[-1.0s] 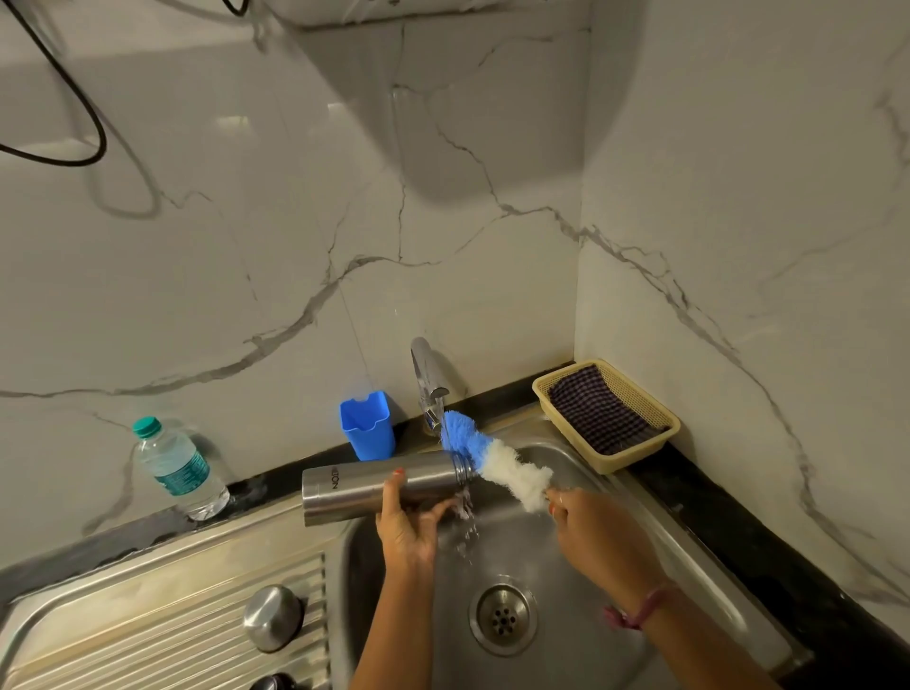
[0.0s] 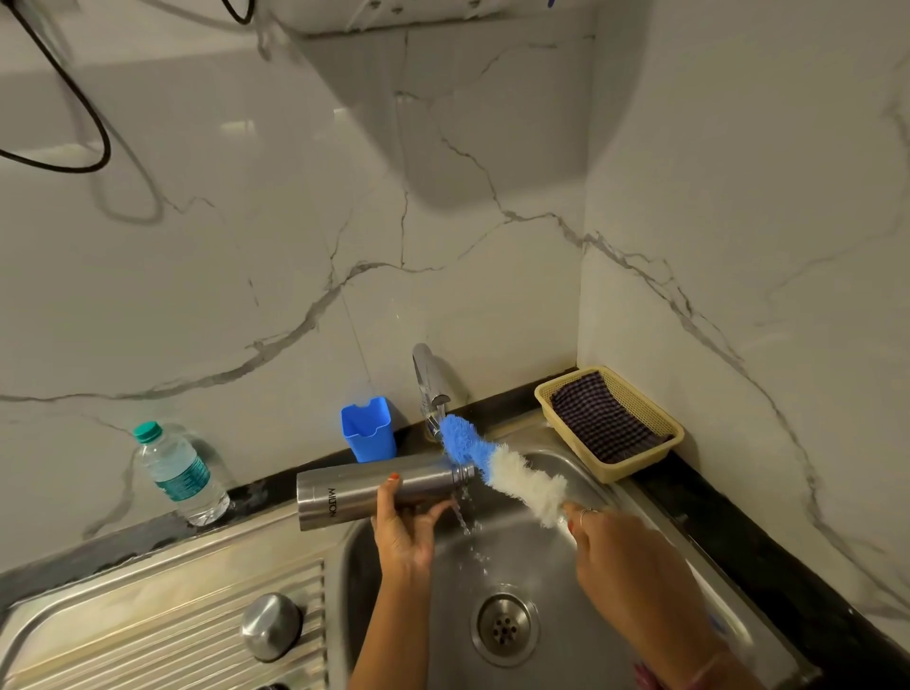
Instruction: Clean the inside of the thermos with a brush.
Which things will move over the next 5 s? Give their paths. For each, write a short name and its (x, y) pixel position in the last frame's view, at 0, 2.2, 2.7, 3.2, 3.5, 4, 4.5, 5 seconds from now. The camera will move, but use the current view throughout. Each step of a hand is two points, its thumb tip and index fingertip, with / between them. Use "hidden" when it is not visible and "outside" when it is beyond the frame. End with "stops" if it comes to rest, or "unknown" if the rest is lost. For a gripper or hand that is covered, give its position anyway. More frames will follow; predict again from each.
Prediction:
right hand: (571, 507)/(563, 495) (564, 499)/(564, 504) (570, 496)/(569, 505) (563, 493)/(560, 500) (575, 493)/(571, 502) (566, 496)/(566, 504) (572, 502)/(575, 529) (567, 511)/(557, 505)

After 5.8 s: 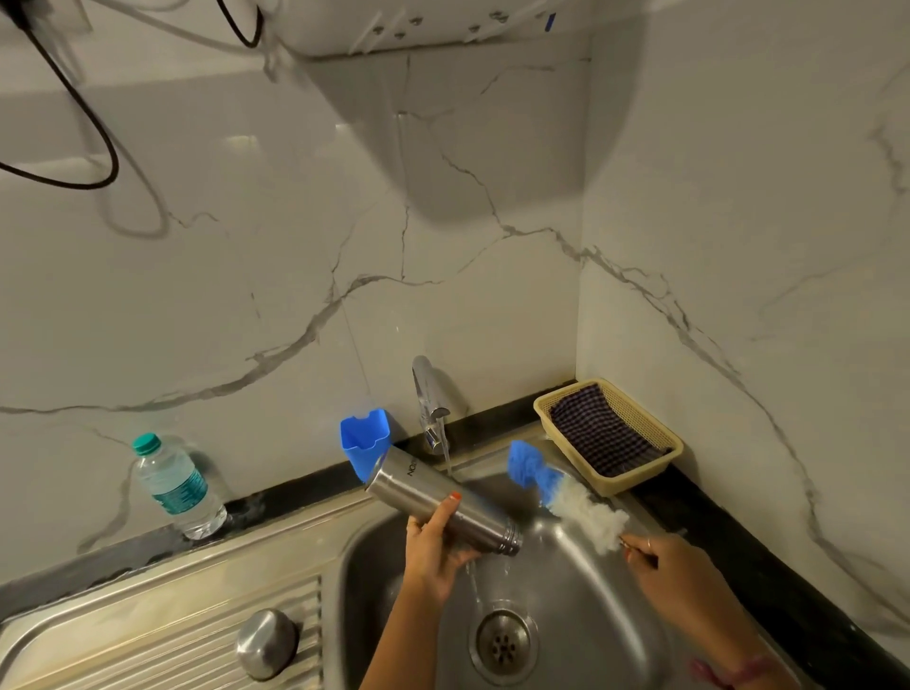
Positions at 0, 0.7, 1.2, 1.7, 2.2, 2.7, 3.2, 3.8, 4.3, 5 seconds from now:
stainless steel thermos: (442, 502) (466, 512) (461, 496) (462, 474) (464, 474) (463, 496) (432, 551) (395, 582) (315, 582) outside
blue and white bottle brush: (574, 502) (580, 497) (574, 495) (569, 485) (559, 484) (567, 490) (555, 529) (514, 562) (475, 570) (390, 630)
left hand: (463, 506)/(441, 499) (492, 526)/(455, 504) (479, 529)/(441, 472) (473, 506)/(427, 437) (478, 501)/(430, 431) (480, 520)/(451, 477) (464, 568)/(414, 540) (433, 585)/(373, 579) (351, 584)/(295, 587) (40, 650)/outside
right hand: (628, 544)/(621, 543) (627, 542)/(623, 524) (620, 539)/(615, 522) (613, 527)/(606, 511) (603, 523)/(599, 509) (611, 530)/(607, 516) (606, 568)/(600, 560) (575, 596)/(560, 592) (535, 608)/(524, 612) (439, 687)/(434, 682)

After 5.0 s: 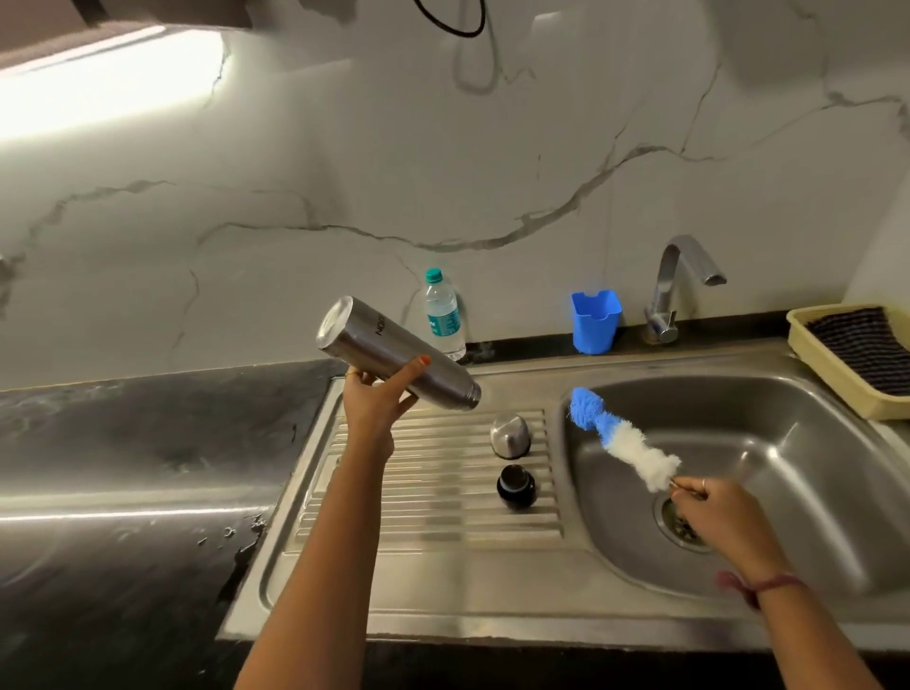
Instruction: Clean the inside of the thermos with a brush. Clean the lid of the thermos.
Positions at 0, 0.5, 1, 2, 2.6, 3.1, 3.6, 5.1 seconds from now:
stainless steel thermos: (398, 354) (390, 393) (409, 405) (418, 404) stops
blue and white bottle brush: (631, 445) (620, 460) (621, 464) (619, 469) (627, 477) (659, 460) (668, 439) (814, 413)
black thermos lid: (516, 487) (516, 487) (516, 487) (516, 487) (516, 487) (516, 487) (515, 487) (666, 365)
left hand: (422, 364)/(382, 355) (419, 407)/(379, 384) (434, 422)/(397, 394) (444, 422)/(399, 392) (429, 415)/(368, 379) (520, 490)/(488, 453) (537, 508)/(500, 469) (670, 382)/(673, 305)
right hand: (676, 495)/(666, 493) (659, 507)/(645, 510) (658, 509)/(650, 506) (656, 514)/(650, 514) (666, 526)/(662, 536) (719, 511)/(710, 522) (728, 487)/(720, 474) (881, 459)/(881, 474)

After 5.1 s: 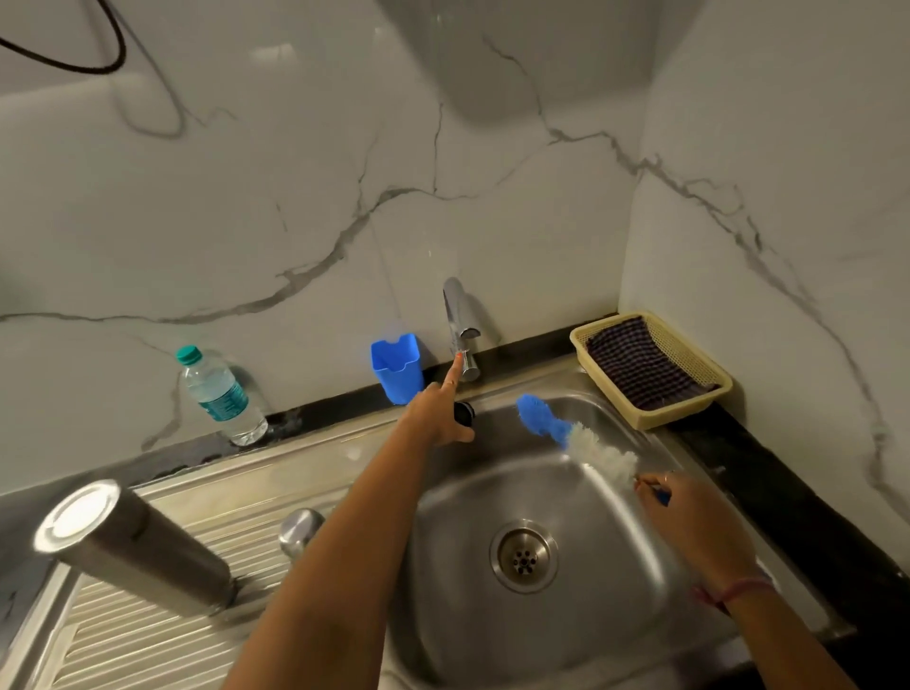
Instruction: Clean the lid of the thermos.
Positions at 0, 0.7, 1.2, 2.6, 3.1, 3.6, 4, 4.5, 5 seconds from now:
blue and white bottle brush: (587, 447) (576, 436) (575, 441) (574, 444) (577, 450) (560, 445) (540, 445) (534, 445) (533, 439)
black thermos lid: (462, 415) (463, 399) (466, 409) (460, 412) (466, 421) (482, 438) stops
left hand: (468, 433)/(459, 350) (470, 412)/(469, 341) (465, 418)/(468, 343) (460, 428)/(457, 351) (469, 442)/(455, 358) (495, 445)/(478, 434) (487, 442)/(480, 436) stops
right hand: (640, 486)/(643, 499) (626, 471)/(630, 479) (624, 480)/(631, 489) (621, 480)/(627, 483) (625, 485)/(627, 489) (610, 487)/(600, 459) (583, 480)/(582, 457) (579, 474)/(569, 453) (582, 472)/(567, 448)

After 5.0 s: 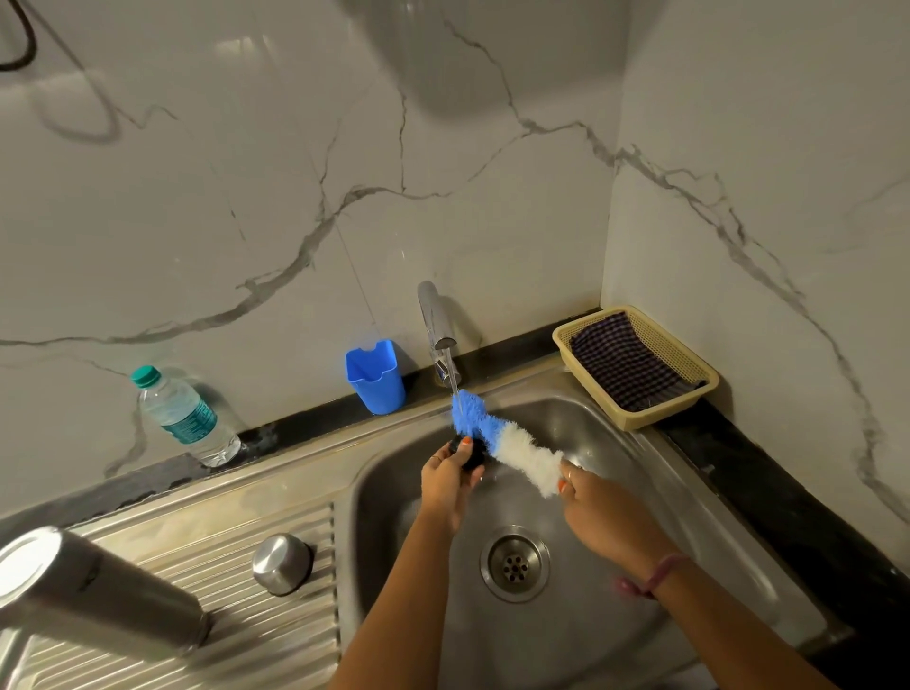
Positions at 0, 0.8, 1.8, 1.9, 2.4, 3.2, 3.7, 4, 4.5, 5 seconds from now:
black thermos lid: (468, 451) (451, 445) (442, 442) (447, 437) (451, 428) (456, 434) (459, 427) (459, 440) (453, 429) (458, 437)
left hand: (469, 447)/(469, 444) (447, 436)/(457, 437) (444, 436)/(448, 434) (448, 434)/(450, 432) (455, 421)/(456, 416) (449, 422)/(461, 421) (446, 421)/(465, 423) (453, 424)/(468, 428) (442, 421)/(459, 428) (454, 425)/(467, 436)
right hand: (569, 482)/(553, 455) (555, 507)/(528, 438) (556, 486)/(523, 426) (558, 478)/(524, 422) (562, 480)/(534, 424) (561, 474)/(530, 431) (557, 470)/(528, 435) (559, 504)/(536, 453) (569, 501)/(550, 453) (560, 514)/(540, 462)

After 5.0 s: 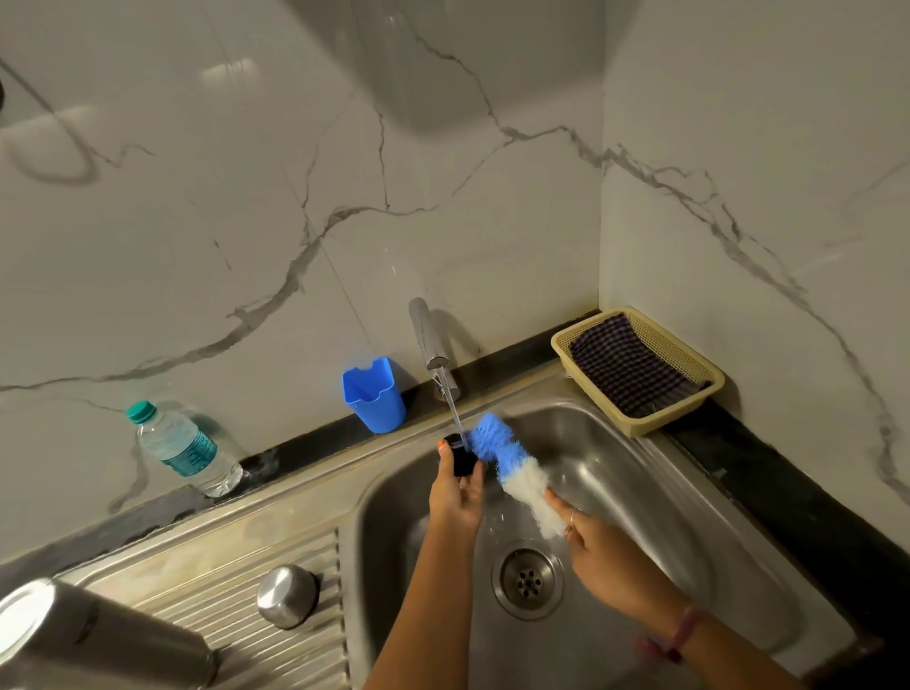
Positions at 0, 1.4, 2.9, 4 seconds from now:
blue and white bottle brush: (525, 481) (506, 466) (497, 468) (486, 468)
left hand: (454, 442)/(469, 452) (456, 432)/(475, 443) (440, 439)/(464, 447) (445, 426)/(470, 435)
right hand: (568, 531)/(544, 477) (563, 527)/(542, 455) (539, 527)/(519, 472) (538, 528)/(509, 478)

